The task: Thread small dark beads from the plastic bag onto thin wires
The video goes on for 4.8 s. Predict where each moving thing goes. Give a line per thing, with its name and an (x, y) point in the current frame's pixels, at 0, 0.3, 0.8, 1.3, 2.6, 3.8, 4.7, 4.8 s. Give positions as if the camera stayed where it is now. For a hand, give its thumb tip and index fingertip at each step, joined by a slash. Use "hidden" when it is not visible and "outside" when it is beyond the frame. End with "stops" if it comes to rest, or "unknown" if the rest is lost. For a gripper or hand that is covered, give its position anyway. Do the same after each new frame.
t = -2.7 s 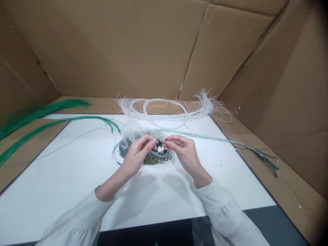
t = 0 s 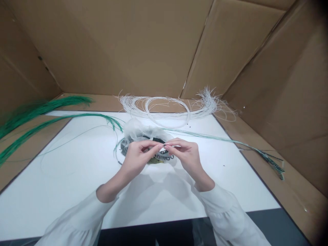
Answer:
left hand: (162, 147)/(163, 148) (161, 145)/(162, 146) (156, 140)/(159, 145) (159, 144)/(156, 151) (160, 144)/(156, 150) (161, 149)/(161, 152) (162, 149)/(163, 152) (163, 149)/(163, 151)

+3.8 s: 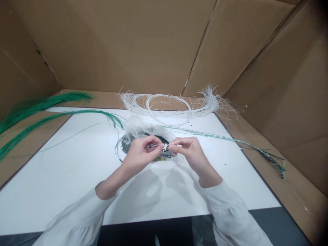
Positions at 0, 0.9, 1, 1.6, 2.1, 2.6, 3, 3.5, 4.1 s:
thin pale green wire: (160, 146) (160, 145) (161, 145) (161, 145) (157, 142) (158, 140) (157, 139) (159, 141) (158, 142)
left hand: (163, 146)/(162, 149) (164, 146)/(164, 149) (164, 146)/(165, 149) (162, 145)/(161, 148) (156, 139)/(156, 145) (160, 140)/(158, 143) (157, 140)/(157, 143) (159, 142)/(159, 145) (159, 142)/(159, 145)
right hand: (168, 148)/(169, 148) (167, 147)/(167, 148) (167, 147)/(166, 148) (168, 144)/(167, 147) (174, 136)/(173, 138) (169, 140)/(167, 142) (172, 136)/(169, 140) (167, 140)/(167, 141) (169, 139)/(168, 139)

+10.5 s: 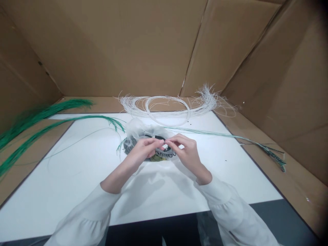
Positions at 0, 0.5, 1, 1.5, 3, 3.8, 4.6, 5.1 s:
right hand: (167, 142)/(165, 144) (168, 140)/(166, 142) (164, 145)/(162, 144) (164, 143)/(162, 147) (173, 140)/(175, 139) (171, 140)/(170, 137) (170, 142)/(169, 139) (170, 141)/(169, 139)

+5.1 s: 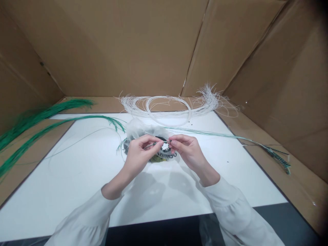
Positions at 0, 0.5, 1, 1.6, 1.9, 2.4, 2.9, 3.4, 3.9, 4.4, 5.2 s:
thin pale green wire: (162, 142) (162, 142) (162, 143) (162, 143) (162, 143) (161, 144) (161, 144) (161, 144) (161, 147) (153, 147) (153, 146)
left hand: (163, 143)/(162, 144) (162, 142)/(162, 144) (162, 144)/(163, 145) (162, 144)/(163, 145) (162, 144)/(163, 145) (161, 146)/(162, 147) (161, 146)/(162, 147) (163, 143)/(164, 147) (165, 149)/(164, 150) (155, 135)/(162, 142) (156, 146)/(155, 148)
right hand: (171, 142)/(169, 139) (170, 143)/(169, 140) (169, 143)/(169, 139) (169, 144)/(167, 141) (170, 144)/(166, 142) (170, 145)/(165, 142) (170, 145)/(166, 143) (169, 145)/(166, 145) (165, 147)/(163, 150) (170, 141)/(170, 143) (176, 134)/(176, 136)

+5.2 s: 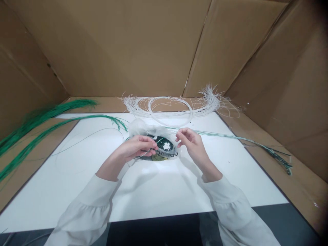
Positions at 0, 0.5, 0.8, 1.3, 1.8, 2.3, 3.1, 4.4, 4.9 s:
thin pale green wire: (154, 145) (153, 147) (153, 147) (152, 151) (151, 151) (152, 151) (155, 149) (157, 140) (157, 139)
left hand: (157, 145)/(157, 147) (149, 149)/(149, 153) (149, 153)/(149, 155) (146, 157)/(146, 158) (147, 157)/(146, 158) (153, 145)/(150, 155) (155, 153)/(156, 151) (160, 138)/(158, 140) (160, 138)/(160, 140)
right hand: (177, 133)/(177, 136) (176, 135)/(176, 138) (174, 137)/(174, 139) (176, 136)/(176, 138) (176, 136)/(176, 138) (177, 135)/(176, 138) (174, 136)/(173, 139) (164, 144)/(164, 145) (167, 139)/(164, 138)

